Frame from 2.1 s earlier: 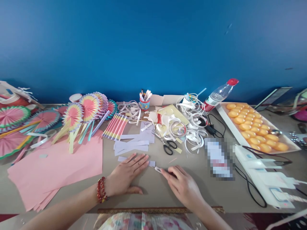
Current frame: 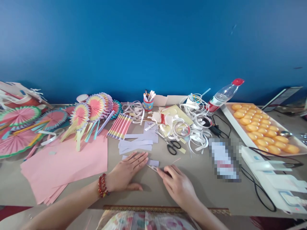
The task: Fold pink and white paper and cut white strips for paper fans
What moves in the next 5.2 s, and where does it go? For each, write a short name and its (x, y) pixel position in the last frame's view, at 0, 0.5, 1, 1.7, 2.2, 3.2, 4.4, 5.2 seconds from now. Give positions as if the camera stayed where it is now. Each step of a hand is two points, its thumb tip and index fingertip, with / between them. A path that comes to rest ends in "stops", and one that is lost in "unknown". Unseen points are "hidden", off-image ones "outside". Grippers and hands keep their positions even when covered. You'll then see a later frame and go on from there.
white craft knife: (154, 169) (153, 168) (151, 168) (149, 168) (146, 167) (141, 167) (139, 171) (137, 172)
right hand: (166, 175)/(157, 169) (165, 175)/(156, 169) (161, 175)/(153, 169) (160, 174)/(152, 168) (156, 173)/(148, 169) (150, 173)/(143, 168) (149, 176)/(141, 171) (148, 176)/(140, 172)

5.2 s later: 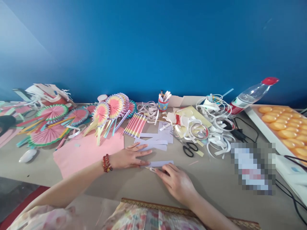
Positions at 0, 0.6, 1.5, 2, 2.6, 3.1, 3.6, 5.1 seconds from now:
white craft knife: (153, 170) (153, 170) (149, 170) (148, 170) (147, 171) (149, 181) (182, 154) hidden
left hand: (140, 165)/(151, 164) (139, 165)/(150, 163) (139, 165)/(150, 164) (138, 167)/(149, 163) (137, 167)/(150, 164) (140, 166)/(149, 164) (145, 161)/(146, 163) (150, 149)/(154, 152)
right hand: (164, 175)/(156, 170) (163, 175)/(155, 171) (159, 176)/(152, 171) (158, 175)/(151, 171) (158, 176)/(151, 172) (161, 184)/(152, 176) (187, 166)/(180, 158) (178, 160)/(174, 157)

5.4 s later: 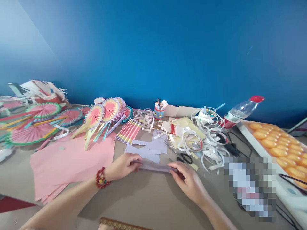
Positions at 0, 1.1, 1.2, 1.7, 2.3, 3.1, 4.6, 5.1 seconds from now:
bunch of lavender paper strips: (145, 151) (148, 152) (151, 152) (154, 146) (144, 149) (142, 156) (143, 163) (144, 169)
left hand: (142, 165)/(141, 166) (136, 150)/(142, 147) (142, 157)/(145, 146) (145, 150)/(154, 141) (139, 155)/(148, 143) (132, 160)/(139, 154) (135, 164)/(138, 160) (134, 164)/(138, 162)
right hand: (174, 170)/(169, 168) (175, 169)/(171, 158) (177, 168)/(172, 159) (179, 170)/(173, 160) (178, 171)/(172, 165) (176, 172)/(169, 167) (176, 175)/(169, 173) (176, 175)/(170, 174)

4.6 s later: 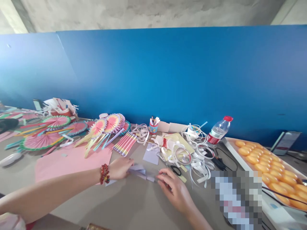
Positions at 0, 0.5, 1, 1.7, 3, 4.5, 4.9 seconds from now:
bunch of lavender paper strips: (134, 171) (135, 177) (141, 150) (142, 149) (135, 150) stops
pink paper sheet: (79, 163) (79, 163) (79, 163) (79, 163) (114, 192) (143, 197) (143, 199)
left hand: (127, 172)/(131, 169) (127, 172)/(130, 171) (145, 145)/(147, 139) (144, 150)/(149, 144) (133, 203)/(138, 186) (130, 216)/(140, 197) (127, 206)/(137, 188)
right hand: (161, 180)/(156, 180) (162, 181)/(157, 181) (161, 181)/(156, 180) (161, 182)/(156, 181) (157, 184)/(151, 181) (163, 196)/(159, 179) (162, 196)/(159, 181)

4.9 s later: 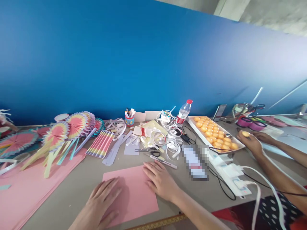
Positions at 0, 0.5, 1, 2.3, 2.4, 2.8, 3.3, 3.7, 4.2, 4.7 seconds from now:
pink paper sheet: (130, 194) (130, 193) (130, 193) (125, 190) stops
left hand: (116, 206)/(123, 185) (114, 194)/(121, 176) (116, 184)/(122, 172) (108, 138)/(112, 139) (106, 131)/(111, 131) (122, 141)/(123, 136) (128, 137)/(128, 137) (137, 139)/(140, 139) (160, 142)/(159, 142) (158, 135)/(159, 133)
right hand: (147, 182)/(143, 170) (149, 179)/(144, 171) (147, 175)/(141, 170) (141, 172)/(137, 172) (141, 172)/(137, 172) (141, 170)/(137, 170) (141, 170)/(138, 170) (141, 169)/(137, 169) (141, 169)/(138, 170) (145, 165)/(139, 163)

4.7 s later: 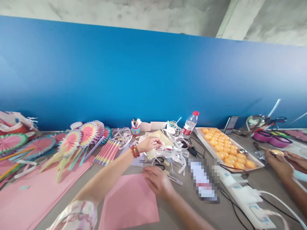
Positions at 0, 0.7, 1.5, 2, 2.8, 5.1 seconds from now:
white tape roll: (164, 148) (144, 174) hidden hidden (140, 186) (151, 178)
left hand: (162, 147)/(163, 145) (134, 176)/(135, 177) (122, 214)/(127, 200) (152, 170)/(154, 171) (133, 188)/(131, 190) (98, 183)/(96, 188)
right hand: (148, 178)/(143, 175) (147, 185)/(146, 188) unknown

